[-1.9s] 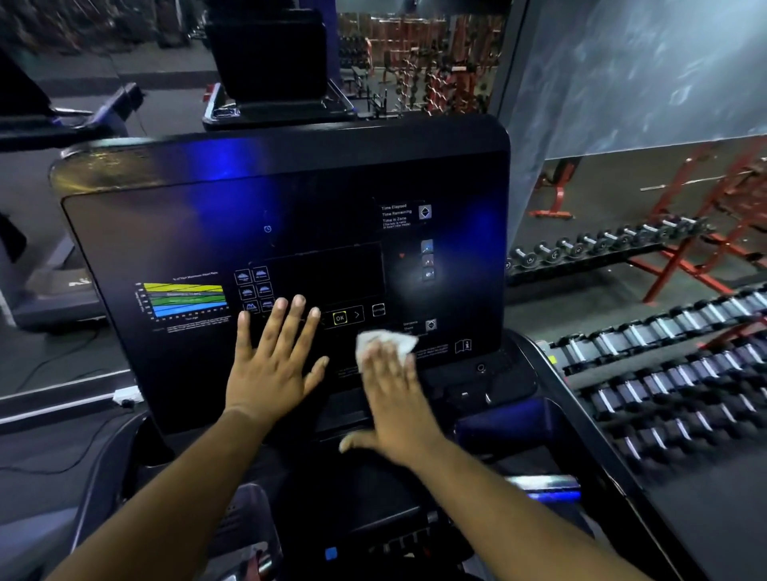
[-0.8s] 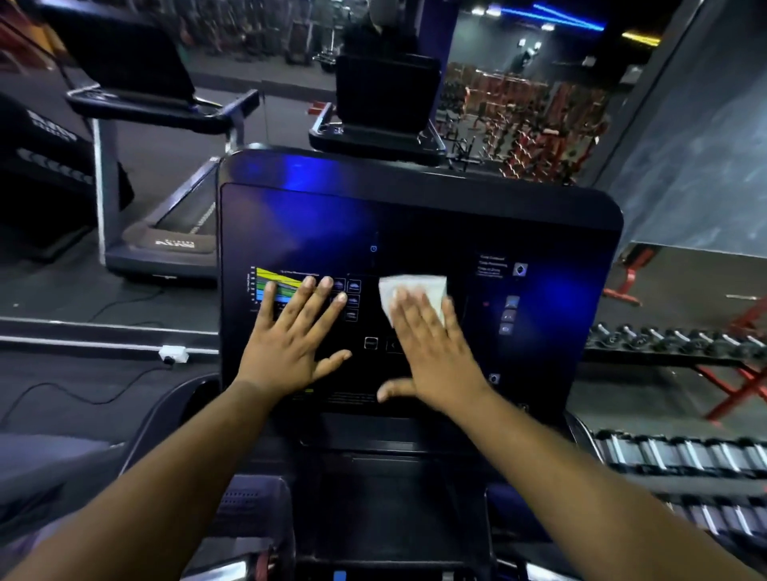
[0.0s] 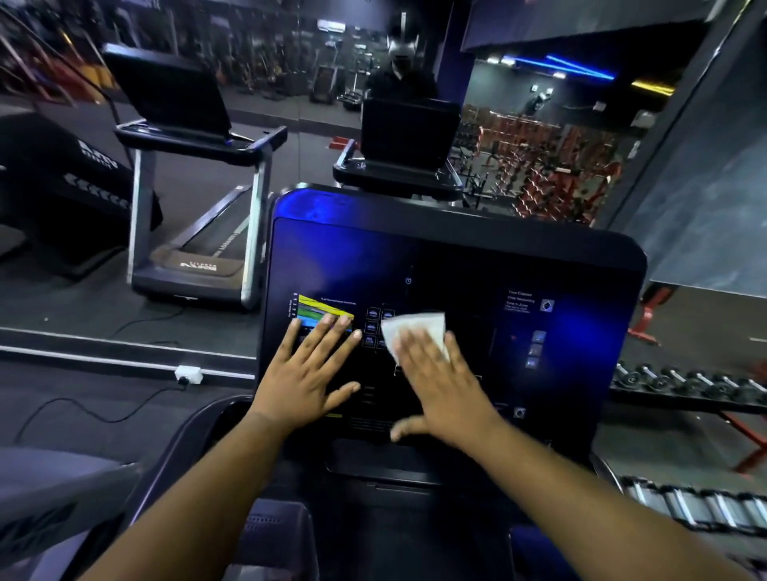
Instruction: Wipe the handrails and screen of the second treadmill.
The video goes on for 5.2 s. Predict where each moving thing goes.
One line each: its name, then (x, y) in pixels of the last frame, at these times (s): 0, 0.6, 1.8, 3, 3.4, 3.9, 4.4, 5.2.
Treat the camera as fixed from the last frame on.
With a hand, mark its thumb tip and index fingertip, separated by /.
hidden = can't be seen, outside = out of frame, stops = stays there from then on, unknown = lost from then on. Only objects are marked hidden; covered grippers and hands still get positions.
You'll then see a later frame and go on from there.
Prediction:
white cleaning wipe: (413, 333) (325, 223) (282, 296) (278, 234) (294, 431) (344, 228) (335, 418) (364, 435)
left hand: (354, 377)/(351, 327) (326, 387)/(315, 337) (271, 462)/(249, 403) (281, 431)/(260, 372) (260, 463)/(232, 399) (301, 416)/(280, 352) (303, 406)/(282, 345) (323, 410)/(304, 347)
right hand: (391, 431)/(406, 339) (304, 324)/(317, 227) (270, 406)/(275, 303) (266, 345)/(261, 240) (316, 543)/(293, 438) (320, 319)/(335, 223) (381, 505)/(341, 421) (395, 534)/(364, 441)

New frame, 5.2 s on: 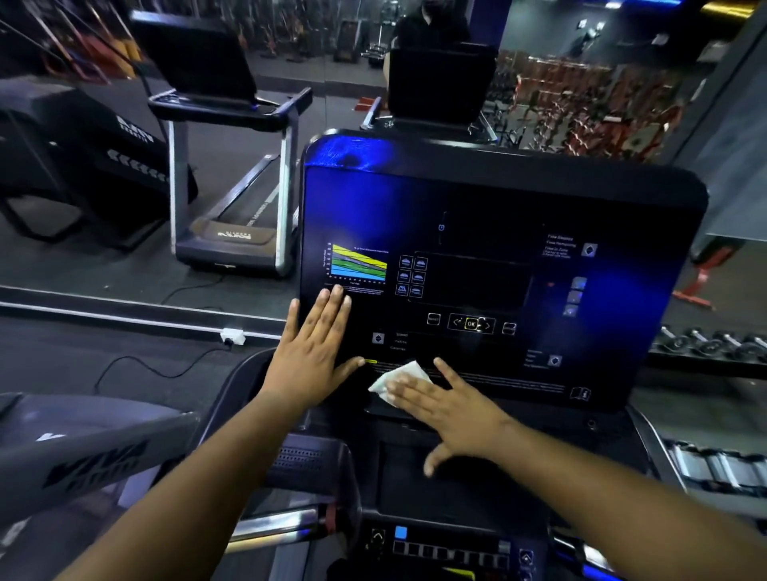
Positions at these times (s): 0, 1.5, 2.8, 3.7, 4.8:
white cleaning wipe: (399, 382) (548, 203) (389, 386) (591, 415) (531, 512)
left hand: (359, 357)/(340, 297) (422, 344)/(405, 283) (335, 377)/(334, 335) (446, 442)/(443, 386) (408, 522)/(390, 465)
right hand: (429, 471)/(399, 388) (502, 288)/(531, 205) (421, 463)/(389, 395) (590, 475)/(585, 414) outside/(504, 507)

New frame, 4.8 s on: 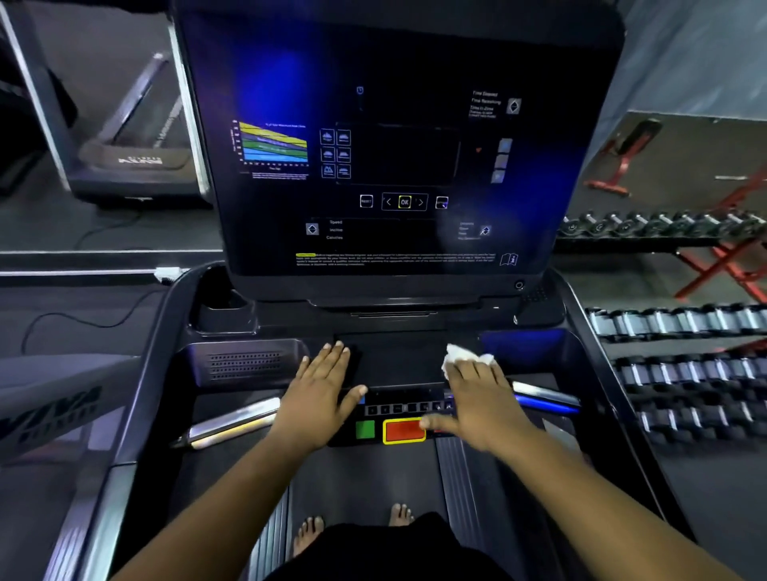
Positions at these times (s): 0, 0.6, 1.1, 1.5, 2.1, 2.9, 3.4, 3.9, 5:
white cleaning wipe: (467, 359) (377, 371) (325, 354) (322, 368) (437, 343) (327, 342) (450, 363) (457, 352) (434, 390)
left hand: (362, 386)/(344, 349) (332, 406)/(306, 347) (326, 409)/(292, 342) (329, 407)/(295, 341) (324, 406)/(298, 341) (324, 411)/(305, 344) (325, 411)/(309, 346) (325, 411)/(309, 346) (316, 405)/(311, 350)
right hand: (420, 419)/(447, 363) (345, 441)/(365, 368) (301, 425)/(314, 351) (304, 446)/(315, 366) (397, 378)/(433, 341) (285, 396)/(319, 338) (394, 420)/(443, 360) (399, 379)/(450, 346) (369, 449)/(423, 391)

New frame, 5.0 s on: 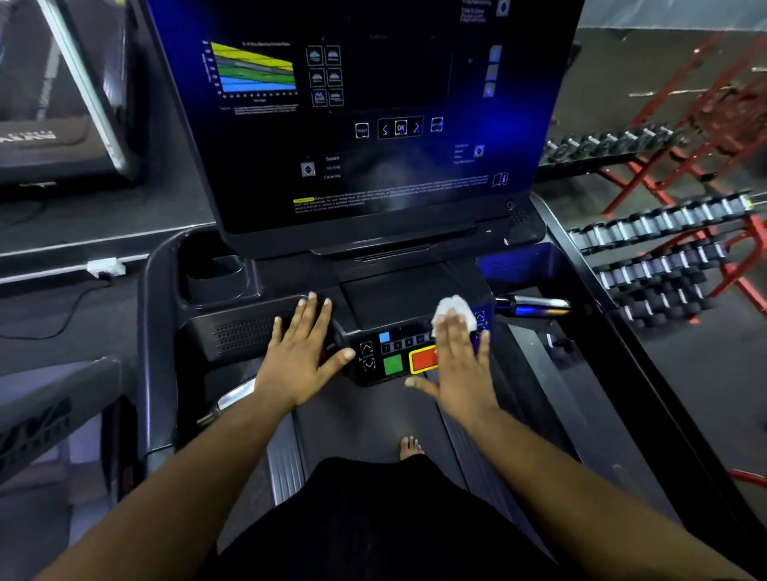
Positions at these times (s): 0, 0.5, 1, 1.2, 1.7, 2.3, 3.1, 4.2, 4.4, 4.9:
white cleaning wipe: (453, 315) (381, 365) (380, 368) (376, 337) (383, 350) (486, 321) (474, 274) (415, 294) (360, 298) (386, 357)
left hand: (349, 350)/(326, 301) (348, 348)/(325, 301) (351, 354)/(327, 303) (353, 361)/(331, 307) (356, 364)/(332, 307) (355, 364)/(331, 306) (355, 360)/(332, 306) (357, 356)/(330, 301) (355, 363)/(323, 301) (355, 405)/(331, 307)
right hand: (403, 381)/(441, 319) (383, 449)/(378, 369) (388, 447)/(378, 371) (374, 416)/(374, 341) (357, 444)/(372, 357) (434, 380)/(476, 323) (449, 329)/(467, 280) (373, 353)/(397, 299) (317, 332)/(344, 293) (367, 425)/(372, 367)

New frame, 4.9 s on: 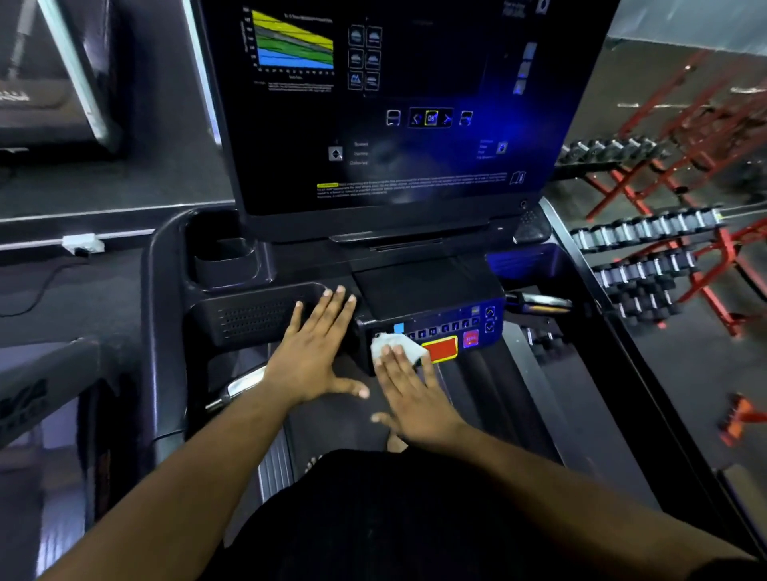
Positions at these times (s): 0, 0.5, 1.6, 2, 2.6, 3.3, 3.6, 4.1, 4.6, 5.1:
white cleaning wipe: (397, 349) (456, 320) (517, 292) (516, 278) (469, 293) (366, 313) (356, 309) (337, 318) (238, 390) (271, 370)
left hand: (371, 395)/(347, 296) (375, 389)/(351, 300) (414, 344)/(382, 297) (419, 335)/(379, 296) (422, 336)/(382, 289) (379, 382)/(337, 325) (318, 410)/(272, 357) (254, 449)/(201, 398) (254, 445)/(196, 395) (254, 443)/(199, 393)
right hand: (376, 415)/(382, 358) (394, 385)/(434, 327) (470, 341)/(502, 292) (480, 321)/(495, 278) (450, 364)/(457, 299) (379, 370)/(362, 329) (363, 375)/(348, 319) (361, 336)/(320, 323) (269, 412)/(230, 374) (273, 407)/(254, 361)

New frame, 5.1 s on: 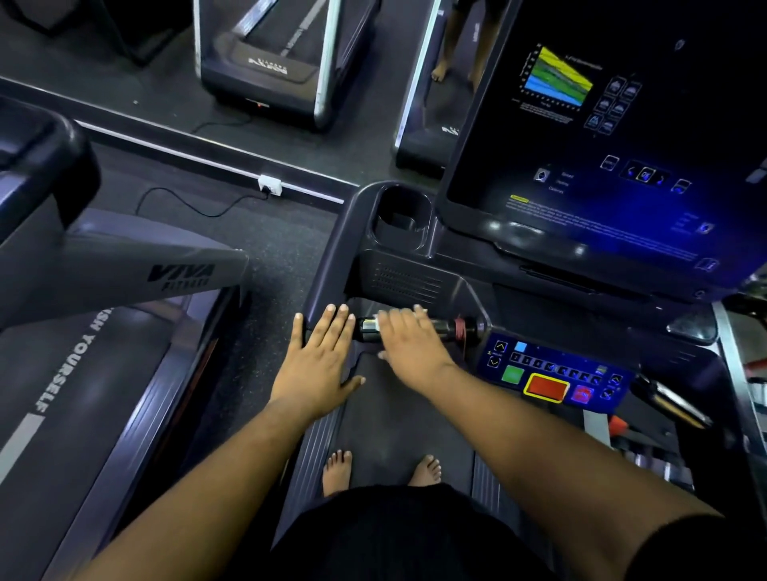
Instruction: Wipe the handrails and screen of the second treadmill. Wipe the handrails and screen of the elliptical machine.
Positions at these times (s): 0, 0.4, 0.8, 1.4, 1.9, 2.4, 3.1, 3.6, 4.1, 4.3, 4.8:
white cleaning wipe: (398, 326) (423, 324) (440, 388) outside hidden hidden hidden hidden hidden hidden hidden
left hand: (365, 372)/(347, 313) (360, 374)/(344, 318) (429, 416)/(375, 369) outside unknown
right hand: (383, 357)/(387, 314) (445, 360)/(417, 333) (449, 383)/(432, 377) outside unknown

